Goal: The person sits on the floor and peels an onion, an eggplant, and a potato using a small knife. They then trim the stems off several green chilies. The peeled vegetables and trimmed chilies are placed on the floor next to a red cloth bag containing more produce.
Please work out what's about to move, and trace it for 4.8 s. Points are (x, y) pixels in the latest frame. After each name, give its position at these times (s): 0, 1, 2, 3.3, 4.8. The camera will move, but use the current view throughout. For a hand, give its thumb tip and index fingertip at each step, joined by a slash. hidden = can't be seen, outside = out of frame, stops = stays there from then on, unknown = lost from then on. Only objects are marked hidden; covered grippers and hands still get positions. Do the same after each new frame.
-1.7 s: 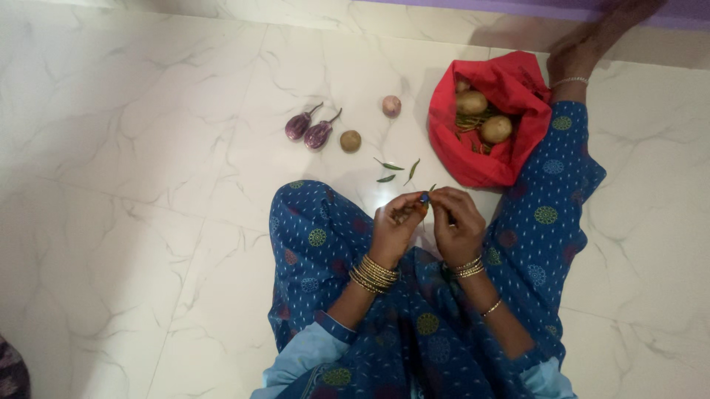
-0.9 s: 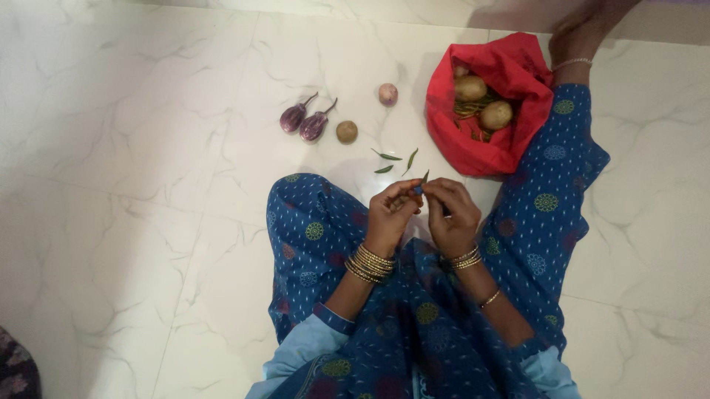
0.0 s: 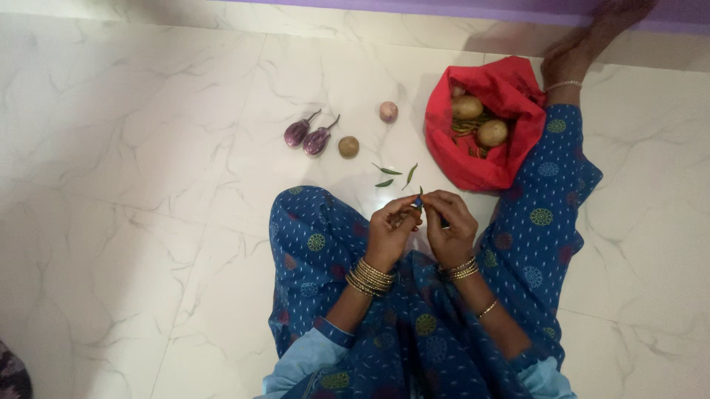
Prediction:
small blue knife: (428, 209) (429, 207) (462, 188) (439, 209) (448, 192)
green chili: (420, 196) (424, 193) (399, 194) hidden (404, 195)
green chili: (410, 174) (410, 174) (410, 174) (430, 199) (406, 187)
left hand: (416, 216)/(418, 197) (416, 211)/(418, 199) (394, 187)/(394, 180) (425, 214)/(427, 200) (402, 183)/(405, 181)
right hand: (429, 203)/(427, 195) (429, 201)/(428, 194) (455, 184)/(457, 175) (439, 205)/(438, 199) (442, 190)/(443, 181)

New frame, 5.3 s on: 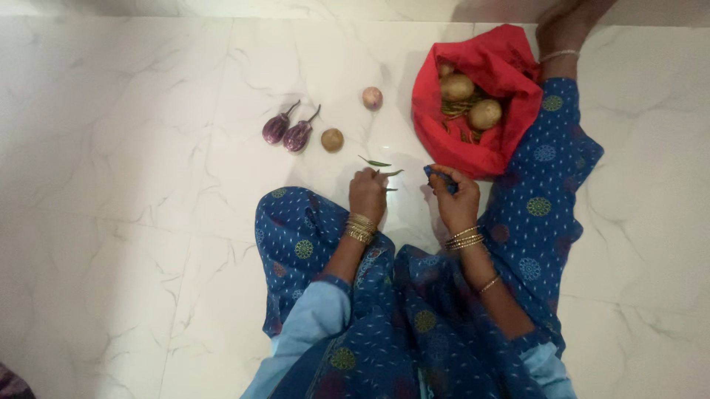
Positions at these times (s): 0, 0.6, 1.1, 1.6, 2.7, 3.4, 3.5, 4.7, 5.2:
small blue knife: (439, 178) (449, 179) (444, 184) (444, 182) (496, 146) (496, 142) (496, 143) (504, 138) (488, 146)
left hand: (385, 182)/(386, 174) (419, 289)/(417, 271) (418, 334)/(418, 318) (420, 323)/(425, 309) (480, 108)/(482, 103) (469, 117)/(469, 117) (474, 113)/(474, 105) (459, 120)/(458, 114) (457, 127)/(458, 118)
right hand: (432, 178)/(433, 167) (439, 178)/(439, 170) (437, 184)/(436, 176) (435, 184)/(435, 175) (491, 145)/(496, 137) (493, 139)/(498, 132) (493, 140)/(499, 132) (504, 131)/(512, 123) (485, 140)/(492, 132)

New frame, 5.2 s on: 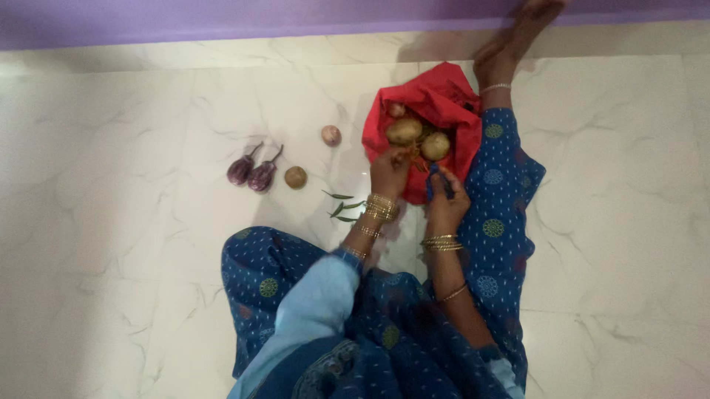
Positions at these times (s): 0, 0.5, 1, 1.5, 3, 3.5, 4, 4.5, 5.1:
small blue knife: (438, 180) (380, 242) (379, 243) (379, 246) (379, 251) (379, 250) (373, 257) (386, 241) (386, 234)
brownish green chili: (404, 155) (376, 227) (374, 229) (376, 230) (374, 245) (374, 241) (370, 238) (339, 236) (334, 207)
left hand: (409, 161)/(409, 153) (373, 242)/(376, 224) (374, 245)/(370, 227) (372, 248)/(373, 226) (371, 254)/(376, 240) (370, 252)/(374, 238) (368, 250)/(370, 235) (340, 238)/(342, 230) (332, 209)/(332, 211)
right hand: (435, 174)/(440, 166) (381, 238)/(380, 229) (380, 242)/(375, 231) (379, 241)/(375, 233) (380, 248)/(375, 239) (381, 248)/(376, 239) (373, 255)/(368, 245) (383, 240)/(379, 231) (382, 234)/(380, 226)

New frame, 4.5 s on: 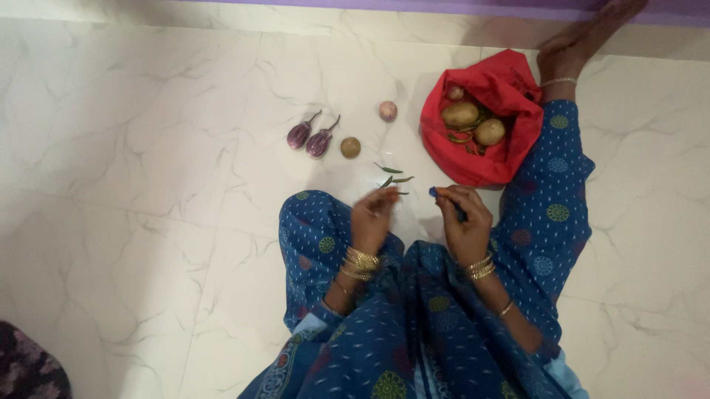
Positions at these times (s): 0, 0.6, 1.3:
small blue knife: (446, 201) (433, 201) (490, 160)
brownish green chili: (390, 197) (380, 174) (368, 178)
left hand: (393, 198)/(395, 191) (378, 175)/(378, 177) (461, 149)/(463, 138)
right hand: (442, 199)/(441, 190) (430, 201)/(429, 193) (486, 158)/(491, 151)

